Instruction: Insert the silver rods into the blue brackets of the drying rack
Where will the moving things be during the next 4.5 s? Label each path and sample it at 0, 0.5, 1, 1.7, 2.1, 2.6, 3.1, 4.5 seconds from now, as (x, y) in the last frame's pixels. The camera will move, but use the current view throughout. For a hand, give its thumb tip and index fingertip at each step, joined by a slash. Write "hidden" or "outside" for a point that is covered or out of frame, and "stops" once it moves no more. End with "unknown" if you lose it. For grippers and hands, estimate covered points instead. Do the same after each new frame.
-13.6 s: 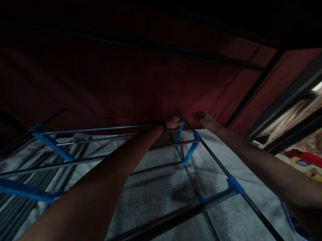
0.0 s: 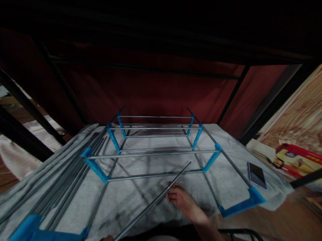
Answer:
silver metal rod: hidden (145, 180) (148, 164) (153, 151) (153, 148) (150, 145) (150, 143) (152, 134)
right hand: (173, 190)/(170, 186) (173, 163)/(172, 164) (170, 150)/(170, 149) (170, 139)/(170, 141) (169, 138)/(169, 140) (168, 136)/(168, 138) (167, 136)/(167, 137) (154, 134)/(151, 134)

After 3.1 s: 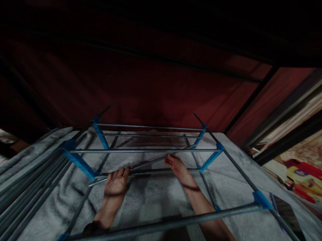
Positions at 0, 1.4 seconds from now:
silver metal rod: (143, 165) (147, 151)
left hand: (122, 177)/(128, 168) (128, 157)/(132, 153)
right hand: (168, 155)/(168, 156) (149, 152)/(145, 151)

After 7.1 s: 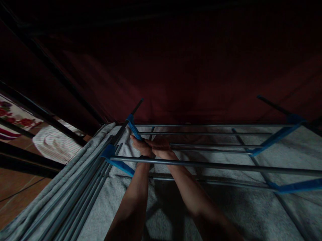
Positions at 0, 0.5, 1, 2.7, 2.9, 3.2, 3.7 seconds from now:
silver metal rod: (197, 145) (197, 144) (197, 145) (193, 143) (196, 144) (196, 143) (190, 132)
left hand: (132, 136)/(139, 142) (133, 138)/(140, 143) (132, 138)/(139, 143) (142, 143)/(137, 138) (142, 142)/(135, 137) (141, 138)/(137, 133) (141, 135)/(139, 136)
right hand: (152, 145)/(145, 141) (151, 145)/(145, 142) (150, 144)/(144, 143) (194, 146)/(188, 137) (207, 144)/(200, 136) (201, 137)/(195, 130) (189, 136)/(186, 130)

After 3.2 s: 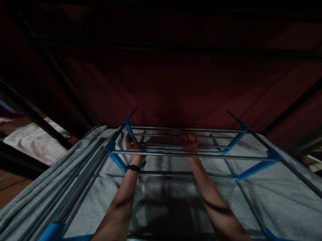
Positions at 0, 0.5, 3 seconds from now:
silver metal rod: (181, 144) (177, 135) hidden
right hand: (185, 139)/(181, 134) (176, 138)/(174, 134) unknown

